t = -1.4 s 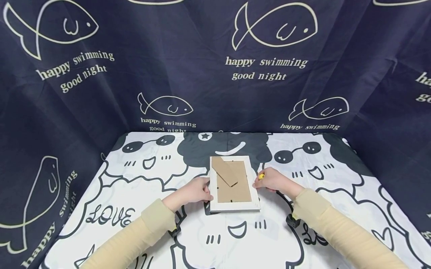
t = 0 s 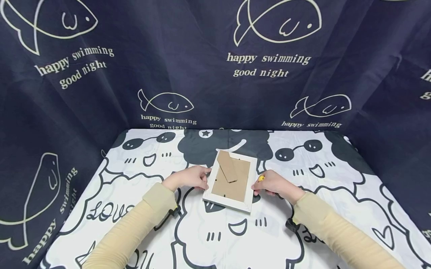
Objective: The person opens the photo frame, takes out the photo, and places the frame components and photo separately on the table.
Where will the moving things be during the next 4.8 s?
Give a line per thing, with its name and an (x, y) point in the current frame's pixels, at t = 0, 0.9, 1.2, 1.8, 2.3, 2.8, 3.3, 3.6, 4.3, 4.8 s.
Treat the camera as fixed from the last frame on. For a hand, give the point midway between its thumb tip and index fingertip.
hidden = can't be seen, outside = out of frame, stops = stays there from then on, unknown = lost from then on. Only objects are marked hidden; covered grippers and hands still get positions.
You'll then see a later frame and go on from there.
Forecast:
yellow and black screwdriver: (263, 180) (267, 163) (268, 158) (267, 153) (266, 152) (266, 152) (267, 153) (269, 153) (273, 157) (275, 161)
left hand: (213, 178) (209, 190) (208, 194) (208, 196) (208, 197) (208, 196) (209, 197) (209, 195) (207, 189) (205, 187)
right hand: (258, 190) (261, 172) (262, 165) (262, 158) (261, 160) (261, 160) (262, 161) (264, 161) (269, 166) (271, 170)

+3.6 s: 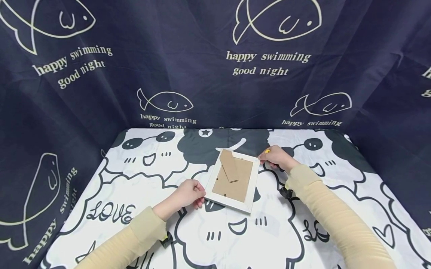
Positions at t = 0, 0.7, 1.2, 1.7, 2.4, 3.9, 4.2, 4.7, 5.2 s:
yellow and black screwdriver: (269, 152) (273, 156) (275, 160) (277, 163) (278, 163) (301, 163) (303, 157) (300, 153) (286, 159)
left hand: (209, 194) (207, 188) (205, 186) (205, 181) (206, 177) (210, 179) stops
right hand: (264, 160) (269, 165) (271, 169) (272, 171) (274, 173) (293, 139) (318, 132) (338, 136) (326, 152)

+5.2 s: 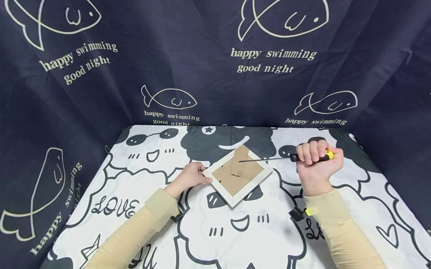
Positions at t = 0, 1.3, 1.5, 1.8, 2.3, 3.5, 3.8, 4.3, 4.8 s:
yellow and black screwdriver: (290, 158) (260, 166) (259, 167) (257, 167) (254, 157) (236, 138) (240, 141) (246, 157) (235, 145)
right hand: (331, 151) (292, 164) (290, 165) (286, 165) (280, 150) (251, 115) (257, 120) (264, 145) (247, 124)

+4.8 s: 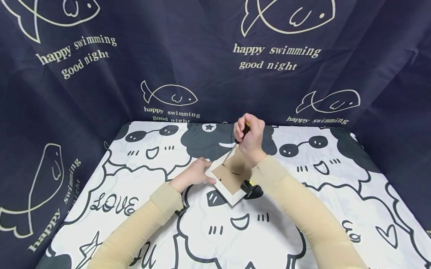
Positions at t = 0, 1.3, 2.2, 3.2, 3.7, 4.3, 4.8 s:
yellow and black screwdriver: (237, 143) (228, 128) (250, 154) (302, 154) (292, 147) (284, 155) (282, 163)
left hand: (218, 173) (218, 172) (218, 172) (215, 175) (211, 170) stops
right hand: (249, 123) (233, 99) (271, 143) (306, 142) (290, 150) (281, 158) (278, 165)

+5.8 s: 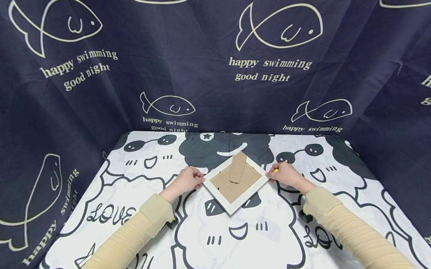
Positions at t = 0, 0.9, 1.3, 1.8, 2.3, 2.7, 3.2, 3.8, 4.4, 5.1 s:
yellow and black screwdriver: (278, 172) (279, 174) (280, 174) (279, 177) (278, 180) (277, 183) (278, 185) (278, 183) (277, 171) (268, 157)
left hand: (208, 180) (208, 179) (208, 177) (208, 174) (207, 171) (209, 168) (211, 166) (209, 166) (205, 179) (209, 199)
right hand: (274, 176) (275, 179) (276, 180) (276, 182) (273, 187) (273, 191) (272, 195) (274, 192) (271, 177) (264, 162)

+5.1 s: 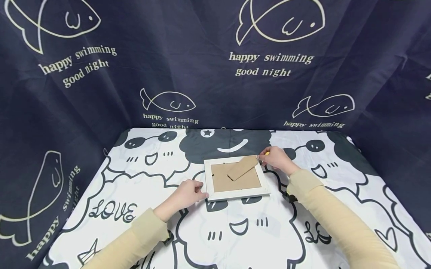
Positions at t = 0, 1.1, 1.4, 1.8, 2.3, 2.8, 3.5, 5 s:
yellow and black screwdriver: (269, 154) (264, 154) (264, 153) (264, 153) (267, 155) (273, 159) (279, 164) (284, 174)
left hand: (210, 196) (214, 201) (214, 200) (214, 199) (215, 192) (213, 189) (211, 189) (209, 175)
right hand: (264, 159) (260, 158) (260, 158) (261, 158) (264, 161) (269, 166) (275, 171) (278, 180)

